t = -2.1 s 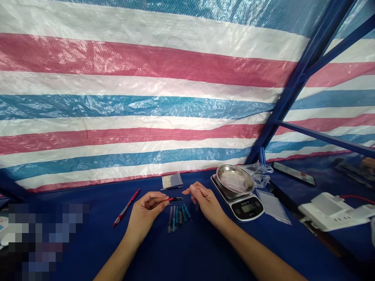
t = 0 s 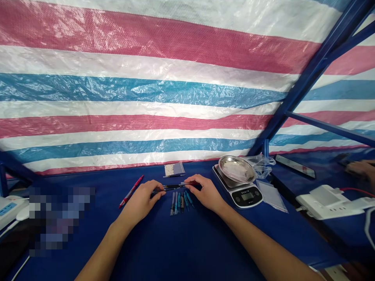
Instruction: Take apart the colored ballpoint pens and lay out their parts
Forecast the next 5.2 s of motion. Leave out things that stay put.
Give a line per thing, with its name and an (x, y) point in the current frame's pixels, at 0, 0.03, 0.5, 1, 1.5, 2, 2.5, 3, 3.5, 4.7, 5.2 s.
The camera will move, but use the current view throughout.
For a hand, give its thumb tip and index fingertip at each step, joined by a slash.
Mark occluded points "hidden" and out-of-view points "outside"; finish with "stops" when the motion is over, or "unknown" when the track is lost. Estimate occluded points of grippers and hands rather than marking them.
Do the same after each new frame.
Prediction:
blue pen section with refill: (158, 190) (158, 191) (157, 190) (158, 189) (152, 186) (155, 180) (154, 185) (154, 187) (154, 188) (165, 189) (166, 191)
translucent blue pen barrel: (189, 197) (189, 197) (189, 197) (189, 197) (189, 197) (189, 197) (189, 197) (189, 197) (187, 197) (193, 179) (190, 183)
left hand: (164, 192)/(164, 191) (164, 191)/(164, 191) (165, 191)/(165, 191) (166, 191)/(171, 186) (155, 178)/(157, 173) (157, 179)/(159, 176) (157, 179)/(159, 177) (155, 178)/(154, 176) (158, 180)/(157, 178) (169, 191)/(168, 186) (172, 193)/(171, 189)
right hand: (187, 185)/(185, 183) (187, 186)/(185, 183) (187, 188)/(183, 185) (189, 186)/(185, 183) (189, 184)/(186, 182) (190, 183)/(188, 182) (192, 184)/(190, 183) (192, 184)/(191, 184) (191, 195)/(188, 195) (190, 182)/(189, 180) (187, 187)/(185, 183)

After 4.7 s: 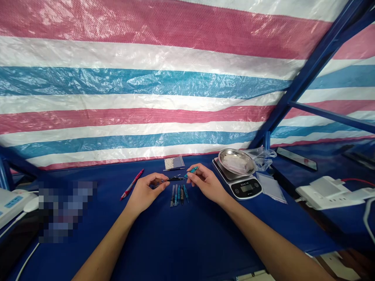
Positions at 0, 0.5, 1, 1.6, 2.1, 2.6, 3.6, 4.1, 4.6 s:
blue pen section with refill: (165, 181) (166, 183) (167, 188) (166, 183) (166, 184) (166, 183) (137, 172) (130, 181) (123, 190)
translucent blue pen barrel: (192, 172) (189, 175) (185, 186) (181, 180) (181, 181) (184, 179) (145, 164) (139, 170) (134, 176)
left hand: (169, 183)/(168, 179) (172, 186)/(171, 182) (176, 190)/(176, 186) (172, 185)/(173, 184) (172, 186)/(173, 181) (172, 185)/(173, 181) (142, 172)/(141, 171) (143, 177)/(142, 173) (168, 185)/(171, 178)
right hand: (189, 174)/(189, 172) (186, 179)/(184, 176) (181, 188)/(180, 190) (185, 178)/(183, 179) (184, 180)/(184, 181) (184, 183)/(181, 177) (189, 172)/(188, 172) (191, 175)/(190, 176) (191, 176)/(188, 172)

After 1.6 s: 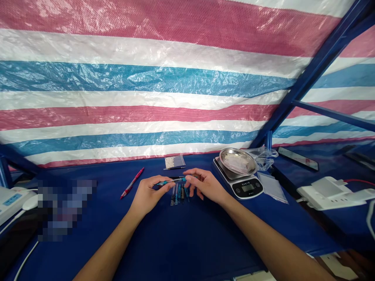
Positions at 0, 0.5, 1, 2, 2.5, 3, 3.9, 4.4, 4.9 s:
blue pen section with refill: (166, 183) (167, 183) (167, 182) (137, 171) (130, 179) (123, 189) stops
translucent blue pen barrel: (182, 180) (182, 181) (185, 178) (145, 163) (140, 168) (134, 174) stops
left hand: (173, 184)/(174, 183) (173, 185)/(174, 180) (173, 184)/(174, 180) (142, 171)/(142, 170) (143, 175)/(142, 172) (169, 184)/(171, 177) (176, 187)/(179, 181) (161, 177)/(164, 172) (156, 182)/(161, 177)
right hand: (186, 177)/(184, 178) (185, 180)/(184, 181) (185, 182)/(182, 177) (190, 172)/(189, 171) (191, 174)/(191, 175) (192, 175)/(188, 171) (184, 181)/(184, 180) (185, 180)/(180, 180) (185, 179)/(180, 179)

